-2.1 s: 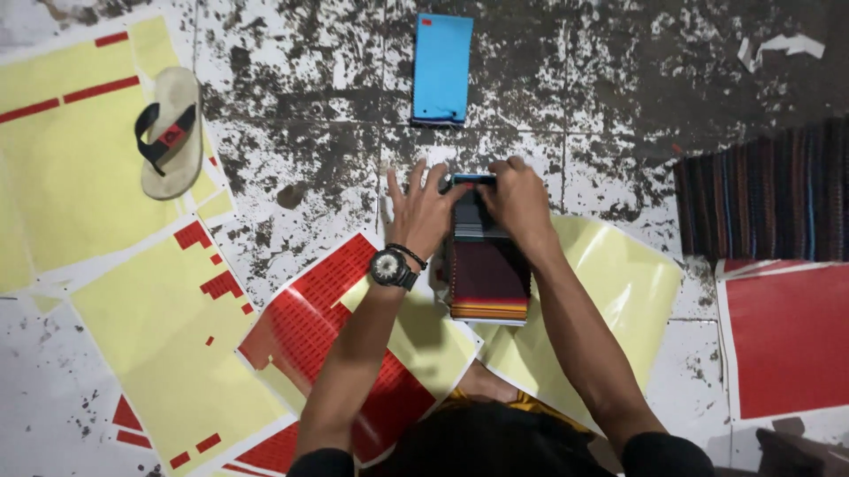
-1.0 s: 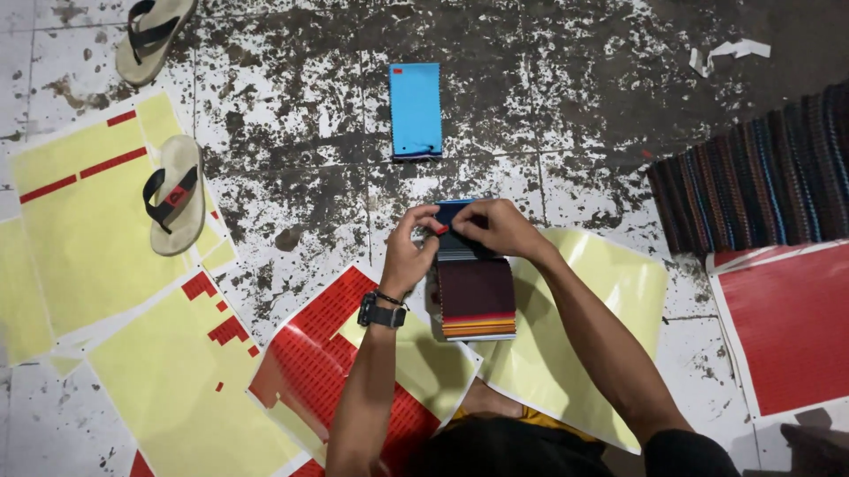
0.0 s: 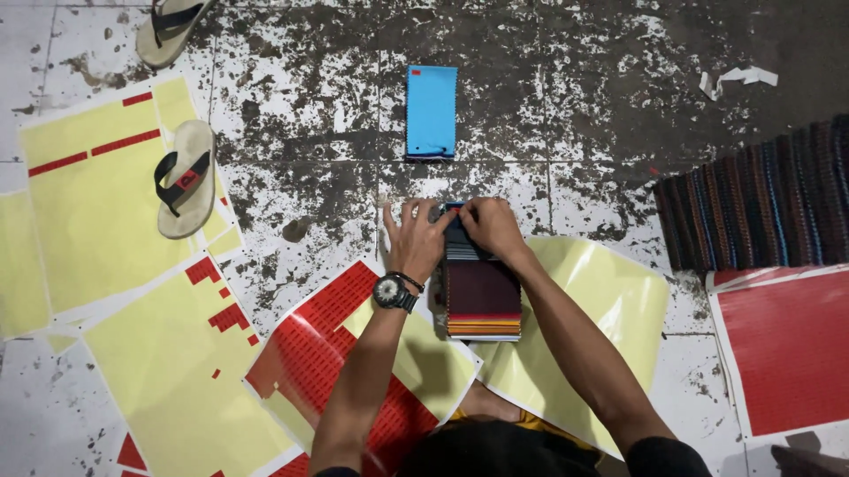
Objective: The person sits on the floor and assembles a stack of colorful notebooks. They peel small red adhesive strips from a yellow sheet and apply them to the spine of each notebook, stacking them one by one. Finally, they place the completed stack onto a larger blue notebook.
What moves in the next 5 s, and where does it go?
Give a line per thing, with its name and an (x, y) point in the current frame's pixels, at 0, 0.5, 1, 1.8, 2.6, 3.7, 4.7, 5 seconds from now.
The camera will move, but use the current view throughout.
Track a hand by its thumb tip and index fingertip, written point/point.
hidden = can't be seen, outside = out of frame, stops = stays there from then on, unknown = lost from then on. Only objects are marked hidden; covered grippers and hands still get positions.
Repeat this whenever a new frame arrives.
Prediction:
left hand: (433, 227)/(451, 213) (427, 229)/(438, 214) (439, 226)/(447, 204) (425, 229)/(437, 213) (427, 235)/(437, 216) (443, 219)/(455, 201) (429, 230)/(443, 213) (426, 209)/(432, 198)
right hand: (460, 217)/(460, 218) (472, 207)/(477, 213) (465, 229)/(464, 224) (463, 214)/(465, 215) (470, 212)/(474, 214) (467, 220)/(467, 222) (476, 204)/(480, 209) (480, 247)/(479, 241)

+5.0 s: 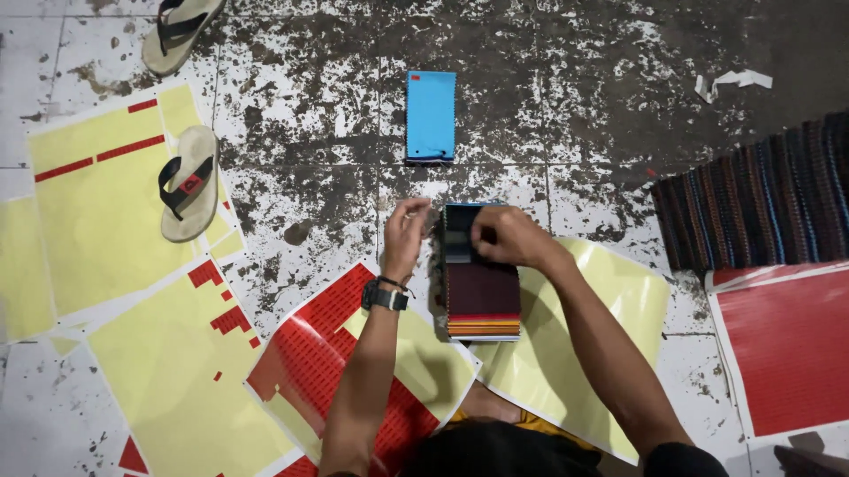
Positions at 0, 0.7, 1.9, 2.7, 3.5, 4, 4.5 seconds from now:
small red sticker: hidden (457, 232) (453, 212) hidden hidden hidden hidden
left hand: (426, 211)/(432, 200) (473, 195)/(478, 184) (439, 218)/(452, 217) (423, 225)/(434, 222) (460, 177)/(477, 174) (441, 173)/(445, 168) (426, 218)/(437, 213)
right hand: (480, 248)/(479, 243) (461, 233)/(459, 229) (462, 221)/(465, 213) (472, 208)/(479, 214) (463, 227)/(458, 224) (465, 226)/(465, 227) (460, 219)/(459, 219)

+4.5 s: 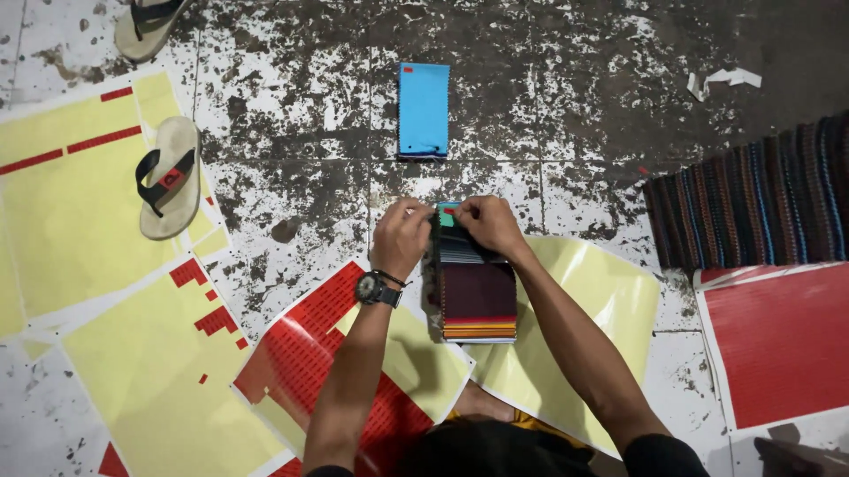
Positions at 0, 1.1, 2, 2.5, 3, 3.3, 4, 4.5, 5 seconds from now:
stack of colorful fabric swatches with blue cover: (476, 281) (477, 280) (477, 277) (474, 285) (481, 296) (484, 296) (485, 307) (483, 259) (477, 253)
left hand: (420, 216)/(431, 211) (458, 210)/(464, 222) (462, 248)/(456, 213) (442, 215)/(461, 216) (470, 263)/(490, 260) (477, 264)/(496, 260) (477, 265)/(496, 259) (467, 205)/(490, 219) (471, 214)/(461, 185)
right hand: (455, 217)/(454, 216) (477, 252)/(475, 230) (480, 255)/(455, 202) (480, 269)/(470, 241) (462, 385)/(453, 350) (485, 346)/(479, 334) (482, 339)/(484, 338) (521, 278)/(505, 247) (495, 233)/(513, 210)

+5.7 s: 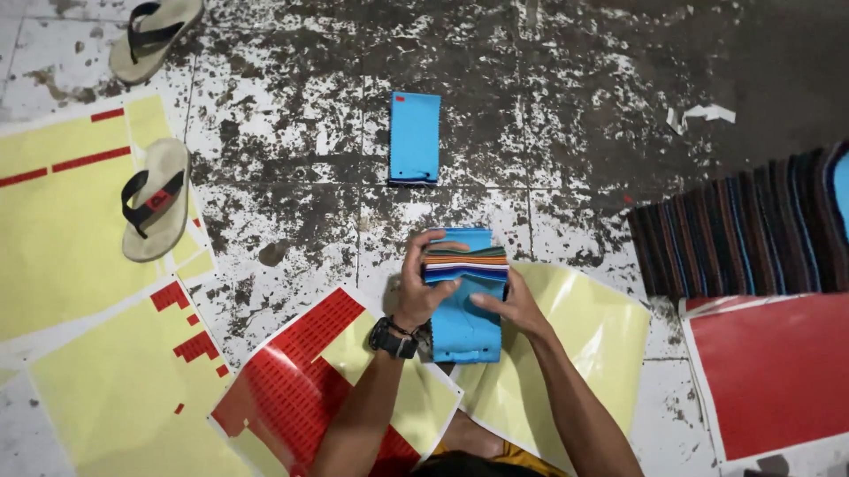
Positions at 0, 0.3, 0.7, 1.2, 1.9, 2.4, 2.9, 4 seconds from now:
stack of colorful fabric swatches with blue cover: (466, 298) (473, 289) (449, 174) (419, 134) (422, 123) stops
yellow backing sheet with red stickers: (564, 364) (564, 364) (564, 364) (564, 364) (564, 364) (564, 364) (564, 364) (546, 342)
left hand: (462, 278)/(443, 231) (453, 310)/(433, 250) (442, 221)/(414, 188) (420, 168)/(393, 153) (411, 150)/(392, 149) (412, 158)/(390, 146) (405, 173)/(381, 166) (628, 428)/(634, 401)
right hand: (471, 299)/(472, 264) (481, 288)/(489, 254) (462, 135)/(465, 122) (428, 92)/(429, 104) (428, 86)/(426, 102) (429, 76)/(447, 78) (469, 117)/(477, 116) (676, 428)/(660, 443)

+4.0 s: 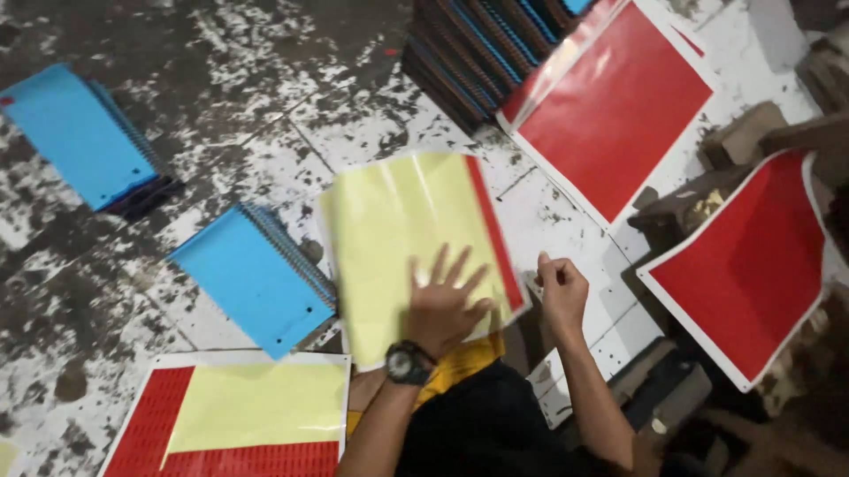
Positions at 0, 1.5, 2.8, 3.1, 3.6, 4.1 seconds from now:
small red sticker: hidden (473, 294) (464, 282) (465, 279) (449, 268) (443, 265)
left hand: (494, 298)/(488, 268) (463, 294)/(463, 294) (464, 299)/(464, 280) (468, 299)/(464, 275) (458, 292)/(447, 264) (456, 296)/(443, 264)
right hand: (545, 254)/(541, 276) (474, 299)/(483, 295) (465, 298)/(479, 288) (472, 299)/(481, 290) (465, 290)/(478, 282) (466, 285)/(477, 274)

